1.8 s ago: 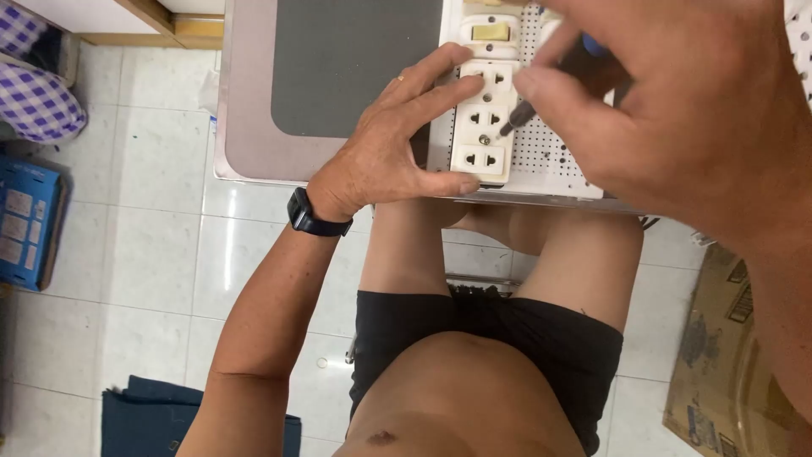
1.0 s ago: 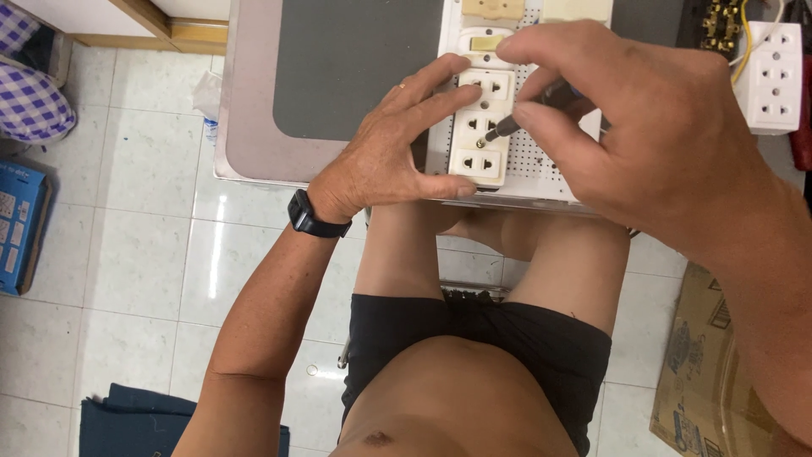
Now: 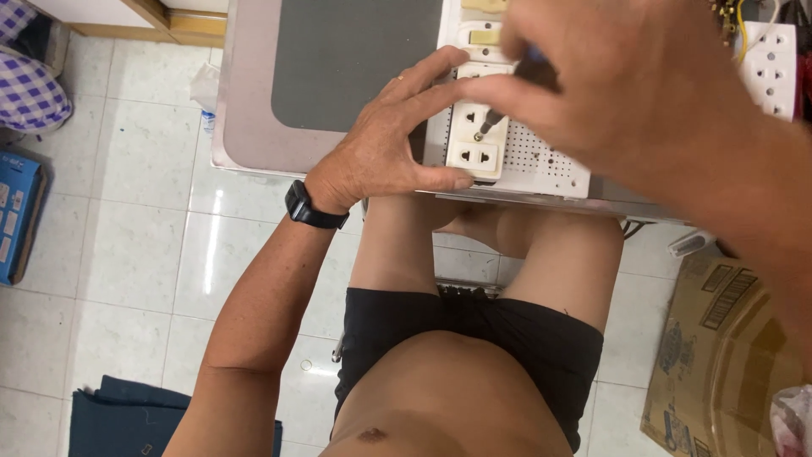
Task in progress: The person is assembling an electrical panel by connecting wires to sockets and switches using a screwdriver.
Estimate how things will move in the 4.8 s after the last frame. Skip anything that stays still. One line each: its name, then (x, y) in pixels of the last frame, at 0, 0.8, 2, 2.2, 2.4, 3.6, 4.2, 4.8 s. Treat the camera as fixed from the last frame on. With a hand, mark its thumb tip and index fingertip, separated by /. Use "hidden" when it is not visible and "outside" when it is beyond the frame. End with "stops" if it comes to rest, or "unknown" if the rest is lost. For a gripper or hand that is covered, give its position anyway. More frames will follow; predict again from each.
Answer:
black precision screwdriver with blue cap: (518, 79) (527, 94) (523, 104) (531, 101) (524, 104) (543, 366) (718, 102) (688, 112)
white panel with switches and socket: (520, 121) (520, 121) (520, 121) (520, 121) (520, 121) (520, 121) (538, 85) (512, 100)
left hand: (469, 182)/(477, 82) (467, 183)/(472, 88) (468, 186)/(473, 89) (472, 186)/(477, 89) (472, 185)/(476, 90) (465, 178)/(476, 87) (522, 147)/(494, 73) (468, 152)/(482, 80)
right hand: (447, 84)/(545, 65) (526, 106)/(559, 57) (512, 99)/(595, 81) (520, 104)/(596, 73) (524, 100)/(550, 72) (649, 256)/(642, 217) (773, 107)/(771, 83) (742, 109)/(734, 89)

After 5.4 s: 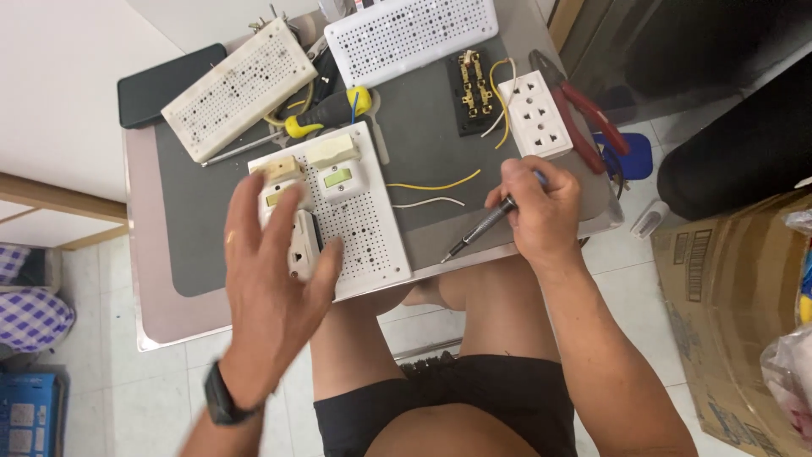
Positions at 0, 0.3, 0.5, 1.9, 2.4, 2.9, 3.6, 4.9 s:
black precision screwdriver with blue cap: (492, 218) (490, 210) (489, 207) (499, 226) (498, 228) (493, 226) (497, 261) (525, 350)
black socket base with brass contacts: (473, 91) (473, 91) (473, 91) (473, 91) (473, 91) (473, 91) (478, 94) (399, 158)
left hand: (337, 238)/(300, 190) (372, 175)/(361, 105) (378, 110)/(367, 34) (463, 50)/(499, 33) unknown
right hand: (506, 164)/(507, 191) (503, 160)/(508, 185) (507, 156)/(510, 184) (507, 159)/(512, 201) (514, 159)/(511, 196) (508, 158)/(510, 189) (489, 202)/(510, 244) (529, 312)/(522, 319)

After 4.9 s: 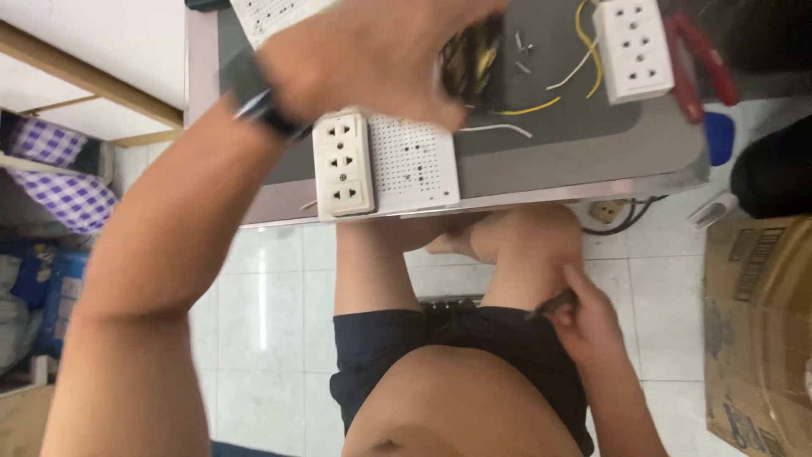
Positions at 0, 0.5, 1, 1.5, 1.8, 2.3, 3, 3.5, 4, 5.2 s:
black precision screwdriver with blue cap: (553, 305) (525, 302) (518, 434) (625, 166) (635, 112) (637, 98) (595, 63) (600, 61) (617, 73) (653, 72)
black socket base with brass contacts: (475, 61) (420, 158) (422, 158) (422, 156) (420, 163) stops
small brass terminal screw: (529, 48) (529, 48) (529, 48) (529, 48) (529, 48) (529, 48) (525, 49) (533, 47) (542, 56) (570, 36)
left hand: (454, 117)/(480, 33) (412, 221)/(408, 119) (423, 204)/(409, 176) (438, 207)/(437, 161) (425, 209)/(402, 143) (274, 181)/(267, 171) (286, 195)/(272, 169) (284, 189)/(266, 168) (382, 87)/(383, 76) (522, 79)/(512, 91)
right hand: (566, 268)/(556, 275) (533, 272)/(531, 254) (613, 437)/(591, 400) (658, 146)/(660, 133) (676, 93)/(704, 57) (670, 104)/(687, 73) (615, 70)/(658, 18) (613, 67)/(654, 17) (636, 74)/(687, 29) (683, 75)/(725, 46)

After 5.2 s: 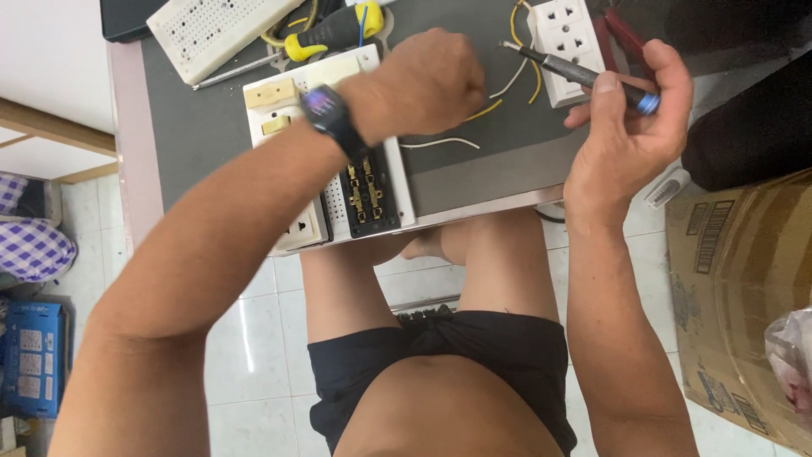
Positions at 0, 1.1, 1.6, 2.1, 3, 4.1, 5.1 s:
black precision screwdriver with blue cap: (584, 76) (676, 86) (636, 76) (576, 99) (437, 186) (464, 177) (523, 141)
short yellow wire: (521, 48) hidden hidden (252, 135) (302, 202) (279, 181) (353, 122)
small brass terminal screw: (501, 44) (578, 41) (557, 44) (491, 78) (357, 193) (365, 176) (406, 126)
right hand: (611, 78)/(646, 47) (720, 94)/(757, 71) (673, 104)/(658, 99) (614, 116)/(596, 116) (459, 177)/(468, 136) (489, 169)/(510, 121) (560, 130)/(599, 87)

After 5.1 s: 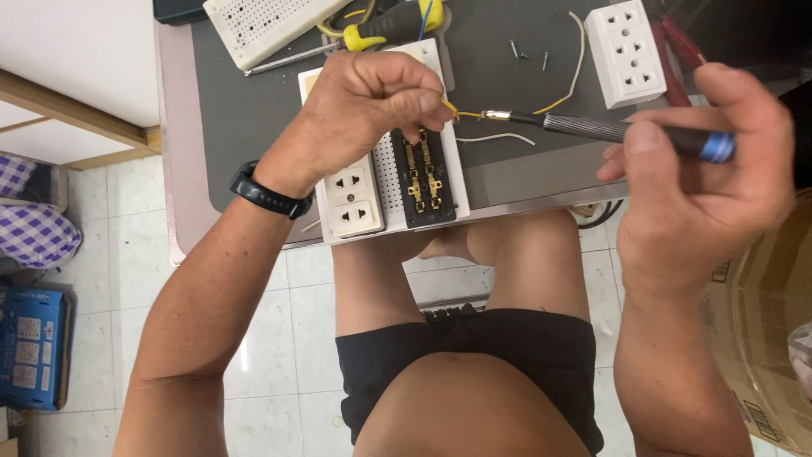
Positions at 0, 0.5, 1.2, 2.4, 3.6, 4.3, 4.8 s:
black precision screwdriver with blue cap: (609, 131) (617, 133) (612, 132) (614, 126) (627, 118) (604, 110) (609, 112)
short yellow wire: (447, 104) (480, 100) (486, 90) (489, 87) (497, 91) (489, 76) (483, 67)
small brass terminal screw: (482, 114) (495, 110) (501, 103) (504, 101) stops
left hand: (440, 98)/(445, 101) (471, 96)/(476, 99) (478, 84)/(482, 90) (479, 82)/(484, 89) (488, 92)/(493, 92) (493, 74)/(503, 95) (487, 80)/(496, 44)
right hand: (648, 120)/(700, 79) (658, 130)/(714, 86) (643, 127)/(697, 92) (648, 122)/(698, 82) (666, 108)/(705, 70) (640, 98)/(662, 66) (650, 100)/(676, 64)

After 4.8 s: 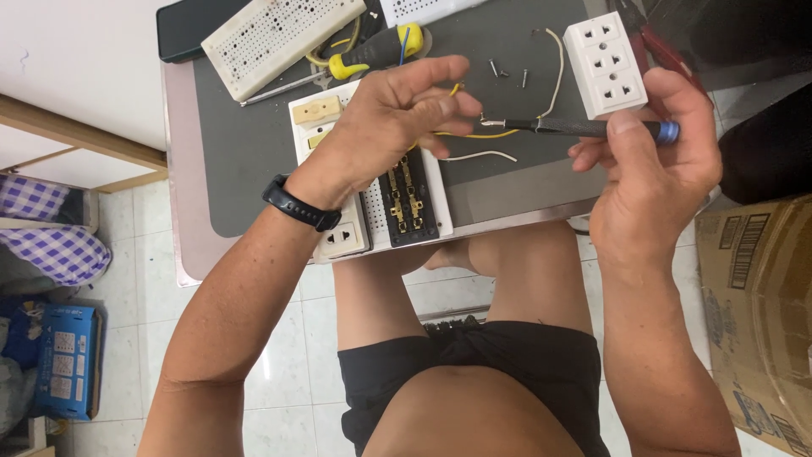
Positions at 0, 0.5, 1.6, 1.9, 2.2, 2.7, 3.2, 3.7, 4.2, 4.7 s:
black precision screwdriver with blue cap: (581, 128) (588, 130) (523, 107) (519, 109) (518, 110) (543, 129) (520, 141) (523, 139) (523, 140) (540, 122)
short yellow wire: (454, 90) hidden hidden hidden hidden (444, 80) (446, 88) (451, 89) (459, 89) (380, 71)
small brass terminal screw: (482, 122) (484, 126) hidden hidden (482, 62) (486, 87) (468, 94) (471, 93) (476, 95) hidden
left hand: (457, 104)/(468, 67) (459, 105)/(477, 109) (474, 48)/(464, 96) (470, 48)/(469, 90) (466, 50)/(485, 80) (444, 93)/(458, 83) (449, 100)/(463, 89) (451, 102)/(464, 84) (453, 98)/(469, 69) (459, 108)/(477, 71)
right hand: (619, 116)/(644, 79) (627, 120)/(654, 79) (485, 72)/(487, 53) (484, 61)/(489, 62) (490, 59)/(489, 66) (496, 96)/(496, 81) (480, 95)/(475, 101) (483, 95)/(480, 91) (493, 98)/(486, 101) (470, 107)/(477, 114)

